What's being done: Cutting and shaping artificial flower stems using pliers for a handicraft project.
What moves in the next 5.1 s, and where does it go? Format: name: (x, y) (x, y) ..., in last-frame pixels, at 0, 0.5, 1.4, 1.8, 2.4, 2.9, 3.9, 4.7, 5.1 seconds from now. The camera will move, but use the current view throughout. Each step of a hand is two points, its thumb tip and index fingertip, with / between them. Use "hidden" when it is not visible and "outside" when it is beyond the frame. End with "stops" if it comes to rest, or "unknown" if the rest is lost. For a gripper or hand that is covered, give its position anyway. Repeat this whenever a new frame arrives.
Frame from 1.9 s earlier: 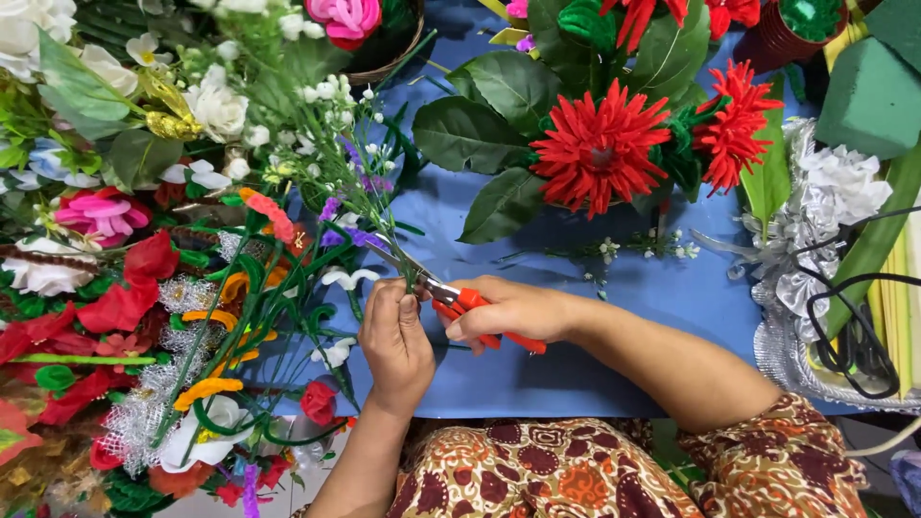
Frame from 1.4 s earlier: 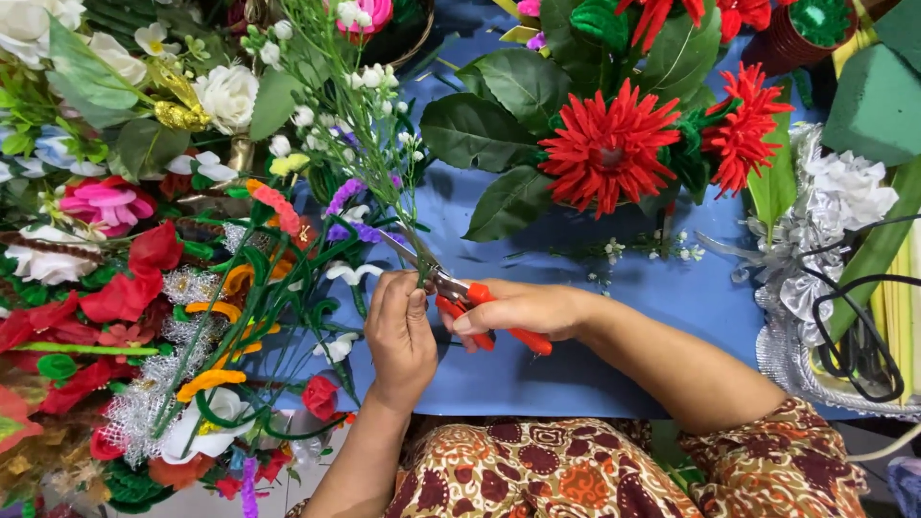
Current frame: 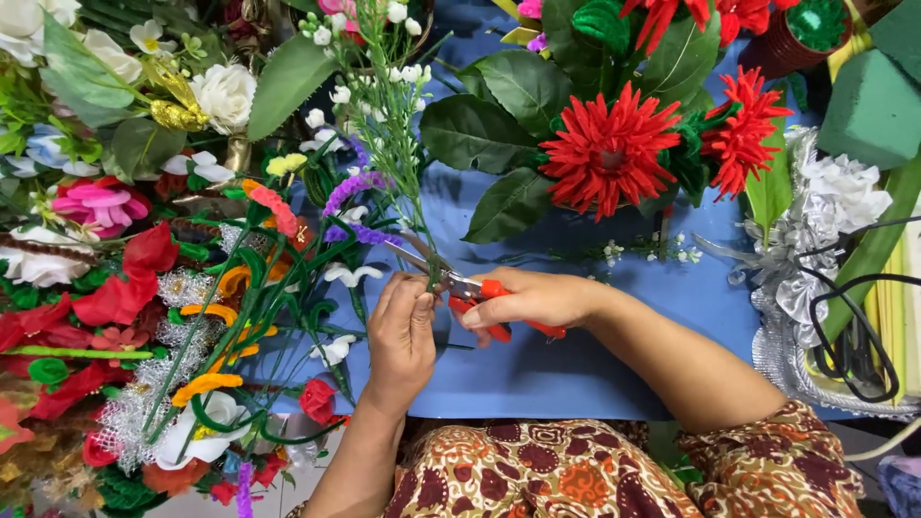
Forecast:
red-handled cutting pliers: (469, 291) (464, 296) (447, 301) (450, 296) (452, 294) (449, 295) (469, 301) (494, 297) (504, 304)
artificial stem with small white flowers: (381, 115) (356, 122) (228, 235) (224, 213) (224, 238) (220, 257) (246, 186) (215, 185) (226, 190)
left hand: (420, 290)/(437, 309) (411, 294)/(428, 304) (468, 291)/(460, 277) (484, 311)/(454, 262) (511, 340)/(449, 256) (505, 335)/(446, 256) (407, 281)/(401, 272) (370, 289)/(377, 281) (377, 281)/(378, 265)
right hand: (461, 321)/(478, 335) (460, 331)/(466, 337) (460, 331)/(464, 320) (451, 329)/(461, 311) (456, 327)/(464, 306) (461, 327)/(464, 308) (448, 339)/(430, 279) (486, 334)/(456, 294) (494, 338)/(464, 272)

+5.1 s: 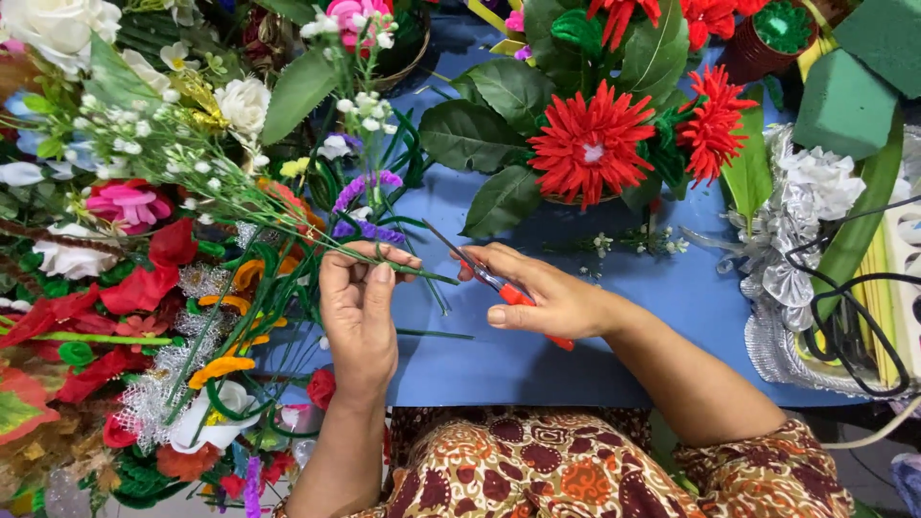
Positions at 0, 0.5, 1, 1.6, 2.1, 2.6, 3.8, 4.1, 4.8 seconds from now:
red-handled cutting pliers: (499, 288) (507, 305) (483, 288) (476, 294) (484, 293) stops
artificial stem with small white flowers: (245, 180) (248, 128) (306, 42) (279, 54) (252, 38) (248, 36) (254, 33) (257, 39) (267, 54)
potted red flower arrangement: (593, 121) (593, 121) (593, 121) (593, 121) (593, 121) (595, 119) (585, 106) (580, 99) (580, 99)
left hand: (380, 265)/(381, 251) (357, 236)/(358, 219) (373, 132)/(377, 114) (355, 132)/(358, 120) (351, 137)/(355, 122) (351, 134)/(357, 120) (360, 142)/(365, 129) (359, 139)/(363, 129) (367, 143)/(371, 138)
right hand: (489, 317)/(461, 259) (497, 339)/(468, 269) (479, 328)/(477, 245) (471, 327)/(468, 250) (500, 259)/(505, 228) (552, 227)/(568, 219) (541, 230)/(567, 198) (531, 234)/(541, 206) (481, 295)/(478, 232)

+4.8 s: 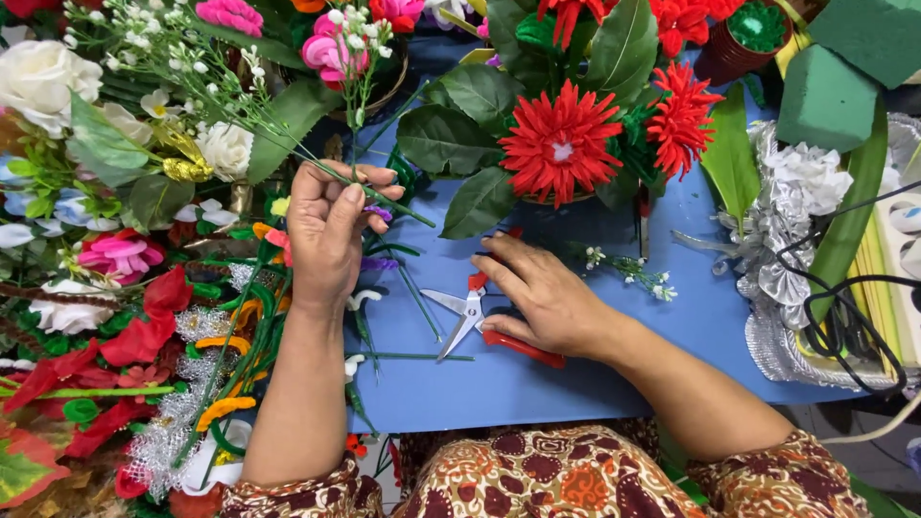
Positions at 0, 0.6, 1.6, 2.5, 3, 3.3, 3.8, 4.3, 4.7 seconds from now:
red-handled cutting pliers: (478, 312) (478, 312) (478, 312) (479, 310) (463, 309) (471, 281) (488, 266) (445, 227) (434, 223)
artificial stem with small white flowers: (247, 108) (256, 112) (245, 112) (240, 116) (241, 103) (232, 100) (233, 109) (261, 105) (286, 103)
left hand: (354, 184)/(358, 177) (356, 184)/(347, 166) (353, 184)/(347, 167) (348, 181)/(345, 168) (327, 173)/(333, 161) (308, 170)/(314, 152) (336, 177)/(326, 153) (345, 187)/(345, 171) (382, 193)/(380, 190)
right hand: (480, 320)/(472, 257) (491, 304)/(484, 262) (475, 293)/(473, 262) (519, 349)/(488, 267) (498, 332)/(477, 275) (501, 314)/(492, 259) (495, 297)/(474, 251) (441, 264)/(429, 223) (427, 249)/(413, 215)

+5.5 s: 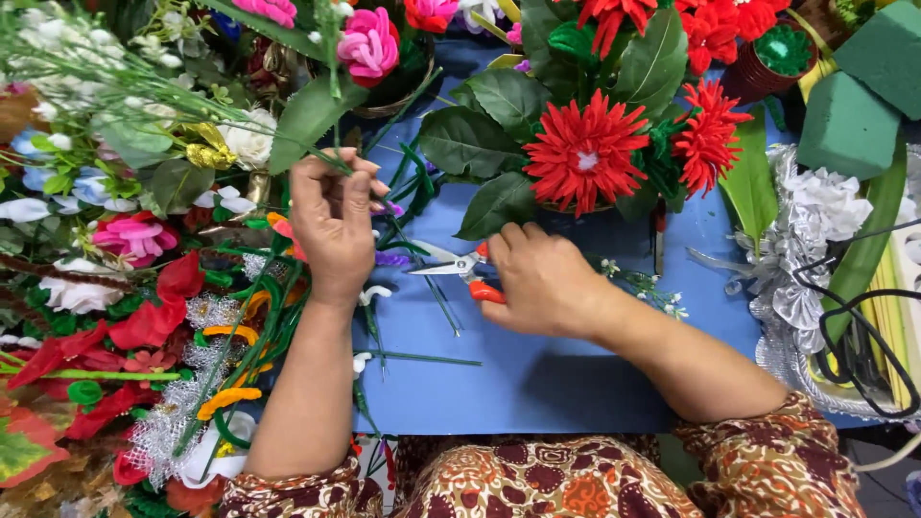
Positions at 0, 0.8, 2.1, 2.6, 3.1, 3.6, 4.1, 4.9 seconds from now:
red-handled cutting pliers: (471, 266) (471, 286) (478, 281) stops
artificial stem with small white flowers: (237, 115) (286, 98) (400, 96) (452, 240) (390, 255) (332, 240) (317, 178) (358, 161)
left hand: (357, 173)/(353, 158) (406, 197)/(388, 168) (417, 205)/(427, 190) (394, 195)/(397, 186) (385, 195)/(387, 181) (360, 193)/(367, 181) (355, 200)/(357, 188) (377, 191)/(376, 186)
right hand: (489, 302)/(504, 260) (460, 298)/(488, 268) (426, 178)/(421, 180) (416, 195)/(403, 201) (401, 217)/(389, 220) (405, 208)/(384, 197) (422, 176)/(396, 157) (410, 192)/(401, 186)

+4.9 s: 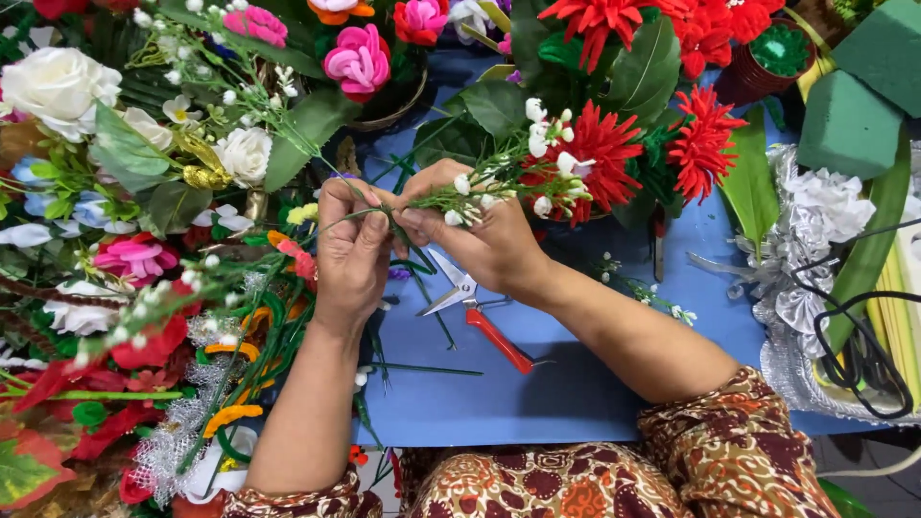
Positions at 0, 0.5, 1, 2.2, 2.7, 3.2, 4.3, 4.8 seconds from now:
red-handled cutting pliers: (475, 296) (475, 296) (475, 296) (475, 301) (467, 278) (459, 243) (431, 226) (434, 225)
artificial stem with small white flowers: (353, 180) (342, 195) (350, 194) (296, 179) (255, 187) (302, 189) (308, 196) (320, 198)
left hand: (373, 208)/(372, 203) (364, 196)/(359, 194) (374, 216)/(373, 205) (369, 195)/(375, 182) (315, 189)/(338, 181) (371, 196)/(392, 201) (363, 196)/(390, 201) (375, 192)/(400, 211)
right hand: (405, 210)/(396, 205) (403, 214)/(389, 211) (412, 209)/(401, 206) (481, 345)/(473, 257) (489, 292)/(482, 252) (448, 270)/(440, 231) (418, 244)/(419, 247) (423, 244)/(426, 248)

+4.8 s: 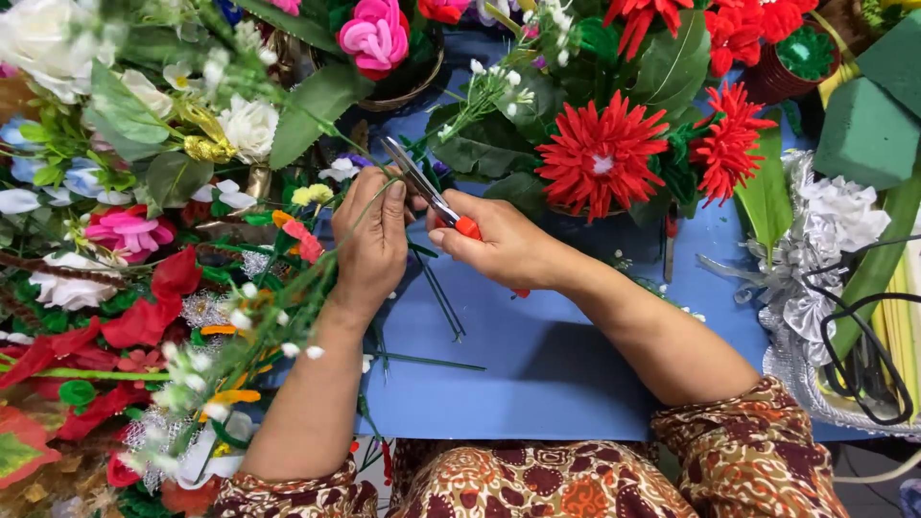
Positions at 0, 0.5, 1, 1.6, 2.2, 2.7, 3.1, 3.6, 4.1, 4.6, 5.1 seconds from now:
red-handled cutting pliers: (446, 214) (441, 212) (438, 185) (420, 201) (433, 193) (438, 195) (435, 176) (433, 172) (429, 173) (430, 179) (429, 183)
artificial stem with small white flowers: (331, 180) (328, 170) (328, 162) (311, 159) (319, 166) (320, 165) (330, 144) (333, 145) (335, 141) (326, 146) (304, 147)
left hand: (389, 176)/(414, 198) (384, 176)/(409, 189) (397, 189)/(403, 213) (379, 178)/(386, 174) (403, 193)/(396, 183) (402, 186)/(405, 182) (456, 237)/(415, 226) (501, 265)/(440, 205) (505, 259)/(466, 213) (487, 259)/(463, 215) (502, 254)/(459, 207)
right hand: (435, 233)/(437, 237) (433, 228)/(438, 230) (424, 204)/(434, 208) (412, 218)/(417, 220) (423, 217)/(427, 217) (427, 217)/(429, 212) (420, 199)/(426, 192) (422, 188)/(416, 174) (410, 200)/(409, 175) (404, 205)/(415, 187) (408, 199)/(410, 184)

